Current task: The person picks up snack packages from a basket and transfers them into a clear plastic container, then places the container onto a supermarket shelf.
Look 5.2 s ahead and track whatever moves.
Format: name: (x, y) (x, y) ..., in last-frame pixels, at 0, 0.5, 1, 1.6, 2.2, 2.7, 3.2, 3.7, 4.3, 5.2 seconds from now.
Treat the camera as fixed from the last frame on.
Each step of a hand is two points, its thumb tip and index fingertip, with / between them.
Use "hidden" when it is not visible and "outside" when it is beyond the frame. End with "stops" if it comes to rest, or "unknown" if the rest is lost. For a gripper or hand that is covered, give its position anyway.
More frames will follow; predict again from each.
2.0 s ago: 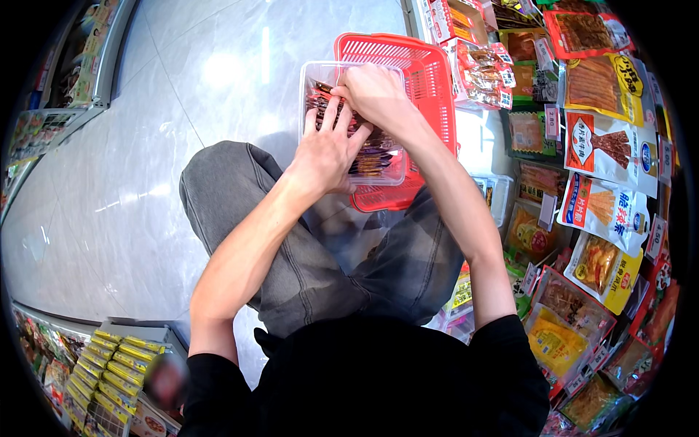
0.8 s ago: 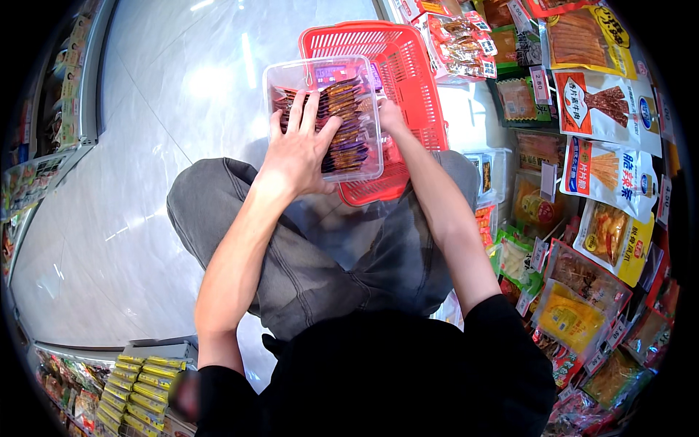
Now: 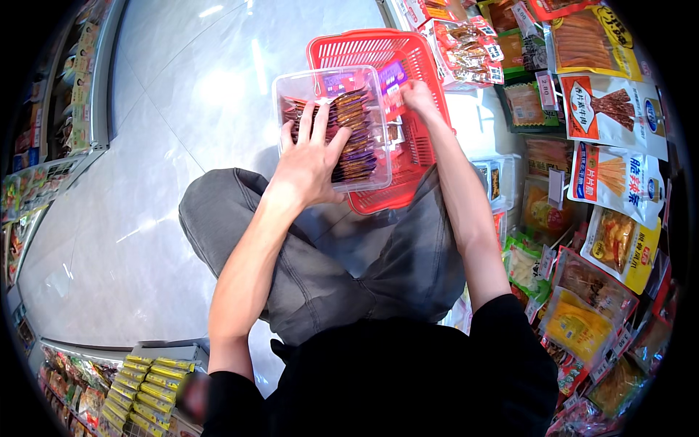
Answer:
clear plastic container of snack packs: (332, 128) (323, 129) (324, 131) (324, 131) (325, 133) (329, 130) (333, 131) (328, 133) (328, 132) (313, 134)
red and purple snack pack: (391, 90) (414, 54) (442, 38) (318, 86) (296, 93) (315, 95) (319, 93) (315, 100) hidden hidden
left hand: (337, 195)/(346, 128) (327, 196)/(331, 131) (327, 197)/(334, 131) (329, 196)/(334, 129) (331, 195)/(338, 127) (337, 194)/(345, 127) (288, 124)/(273, 109) (280, 129)/(270, 119) (277, 114)/(289, 78) (259, 120)/(268, 101)
right hand: (397, 90)/(398, 87) (430, 67)/(419, 51) (457, 65)/(443, 60) (330, 83)/(327, 77) (305, 88)/(300, 79) (311, 89)/(307, 85) (311, 87)/(307, 82) (301, 95)/(307, 94) (406, 58)/(398, 57) (360, 114)/(374, 103)

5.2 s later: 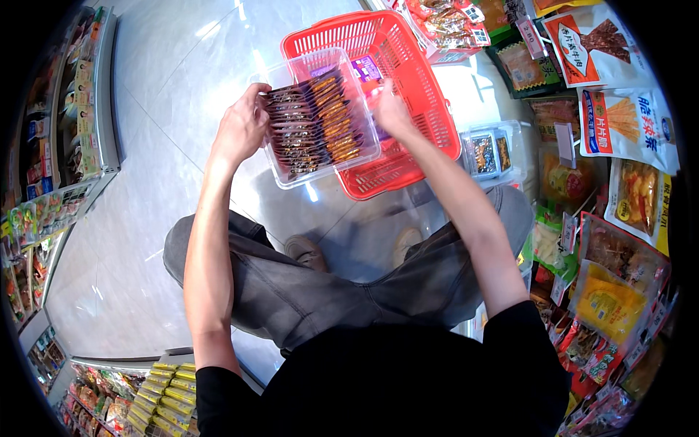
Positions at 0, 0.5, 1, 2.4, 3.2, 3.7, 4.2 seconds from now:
clear plastic container of snack packs: (317, 118) (335, 123) (336, 125) (348, 125) (344, 125) (343, 121) (324, 130)
red and purple snack pack: (374, 96) (418, 47) (408, 42) (343, 61) (324, 62) (327, 75) (325, 78)
left hand: (260, 110)/(268, 91) (282, 107)/(291, 89) (283, 107)/(290, 87) (298, 104)/(301, 85) (293, 104)/(297, 83) (293, 105)/(299, 87) (289, 120)/(294, 91)
right hand: (371, 98)/(385, 86) (444, 43)/(455, 20) (431, 62)/(410, 53) (350, 51)/(361, 39) (353, 53)/(353, 44) (354, 68)/(351, 60) (350, 70)/(353, 66)

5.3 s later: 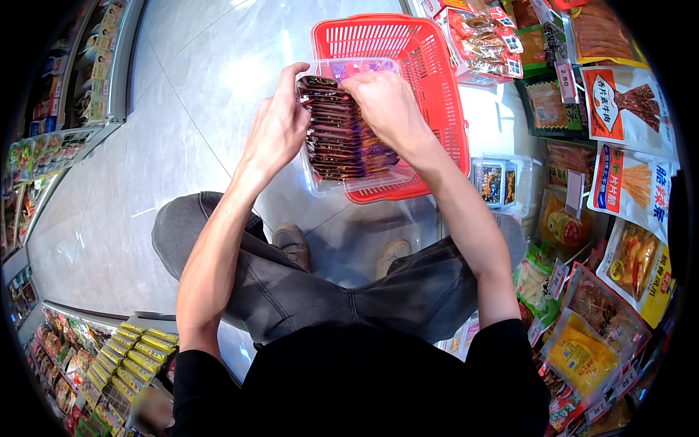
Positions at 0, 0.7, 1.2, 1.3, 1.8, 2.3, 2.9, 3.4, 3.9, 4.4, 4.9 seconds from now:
clear plastic container of snack packs: (354, 126) (348, 126) (238, 121) (234, 140) (274, 160) (280, 154) (276, 162) (293, 176) (299, 181) (306, 184) (308, 197)
red and purple snack pack: hidden hidden hidden hidden hidden hidden (362, 143) (368, 128) (373, 122) (386, 127) (266, 163)
left hand: (301, 106)/(306, 71) (292, 109)/(300, 83) (182, 120)/(186, 93) (188, 137)/(191, 111) (240, 161)/(243, 134) (251, 135)/(249, 131) (244, 158)/(246, 143) (262, 181)/(258, 160) (271, 191)/(263, 172) (281, 202)/(270, 179) (288, 209)/(277, 188)
right hand: (357, 89)/(353, 87) (356, 87)/(345, 81) (263, 79)/(243, 67) (258, 100)/(243, 91) (288, 132)/(283, 128) (295, 119)/(294, 118) (292, 102)/(289, 102) (360, 141)/(374, 121) (371, 135)/(373, 121) (397, 118)/(404, 121) (315, 133)/(302, 133)

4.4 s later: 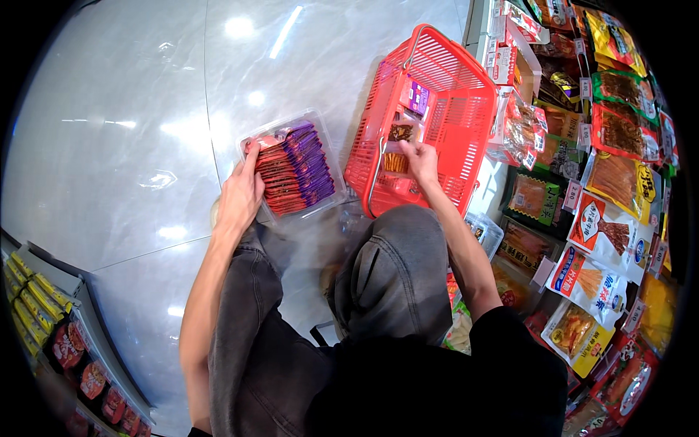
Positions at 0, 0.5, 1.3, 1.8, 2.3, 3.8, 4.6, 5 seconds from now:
clear plastic container of snack packs: (294, 167) (293, 183) stops
red and purple snack pack: (398, 149) (364, 128) (268, 154) (267, 152) (278, 149) hidden hidden hidden
red and purple snack pack: hidden hidden hidden hidden hidden (396, 131) (411, 123) (430, 107)
left hand: (254, 175)/(255, 142) (260, 187)/(260, 157) (263, 185)/(262, 161) (259, 167)/(254, 153) (262, 154)/(260, 149) (274, 169)/(273, 145) stops
right hand: (401, 144)/(404, 149) (392, 125)/(381, 116) (299, 153)/(286, 146) (288, 151)/(283, 147) (311, 140)/(310, 141) (391, 136)/(413, 128) (430, 131)/(430, 126) (465, 121)/(462, 109)

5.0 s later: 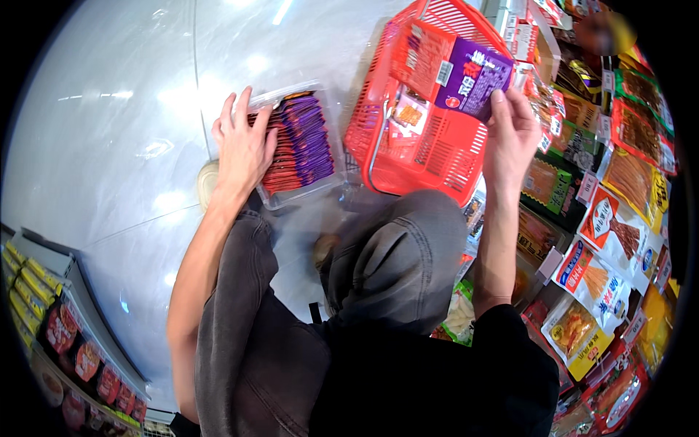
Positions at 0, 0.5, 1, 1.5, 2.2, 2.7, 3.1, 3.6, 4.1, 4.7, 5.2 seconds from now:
red and purple snack pack: (451, 70) (294, 127) (282, 106) (271, 101) (268, 102) (266, 106) (271, 102) (277, 100) (283, 96) hidden hidden
left hand: (268, 131)/(268, 103) (272, 140)/(259, 102) (268, 125)/(262, 100) (308, 143)/(294, 97) (301, 141)/(296, 108) (256, 123)/(252, 107) (250, 113)/(251, 104) (251, 113)/(255, 101) (265, 108)/(267, 101) (293, 100)/(287, 84) (286, 96)/(281, 86)
right hand: (491, 90)/(488, 77) (329, 103)/(322, 83) (311, 103)/(306, 94) (300, 89)/(293, 83) (293, 102)/(285, 97) (289, 100)/(291, 97) (299, 99)/(297, 96) (301, 99)/(303, 97) (304, 99)/(307, 98) (395, 121)/(407, 92) (408, 121)/(409, 111)

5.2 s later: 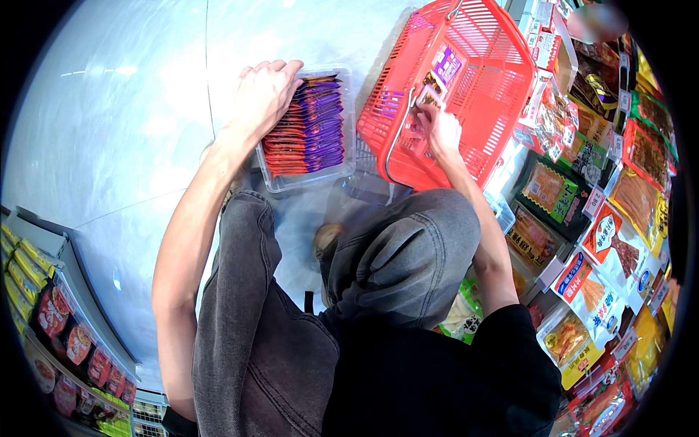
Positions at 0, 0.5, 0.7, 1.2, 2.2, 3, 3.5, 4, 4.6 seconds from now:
clear plastic container of snack packs: (306, 129) (305, 128) (305, 128) (303, 128) (288, 97) (278, 85) stops
red and purple snack pack: (422, 115) (420, 113) (419, 117) (419, 117) (419, 117) (481, 100) (352, 97) (249, 93) (260, 72)
left hand: (301, 78)/(296, 68) (300, 76)/(293, 70) (297, 79)/(291, 67) (274, 76)/(267, 74) (243, 58)/(233, 50) (345, 109)/(363, 105) (338, 93)/(347, 72) (232, 90)/(214, 62) (236, 84)/(229, 83)
right hand: (422, 115)/(423, 105) (427, 114)/(429, 113) (450, 86)/(453, 84) (321, 73)/(328, 66) (456, 48)/(463, 42) (480, 116)/(487, 115) (413, 144)/(411, 119) (402, 119)/(414, 87) (414, 109)/(432, 87)

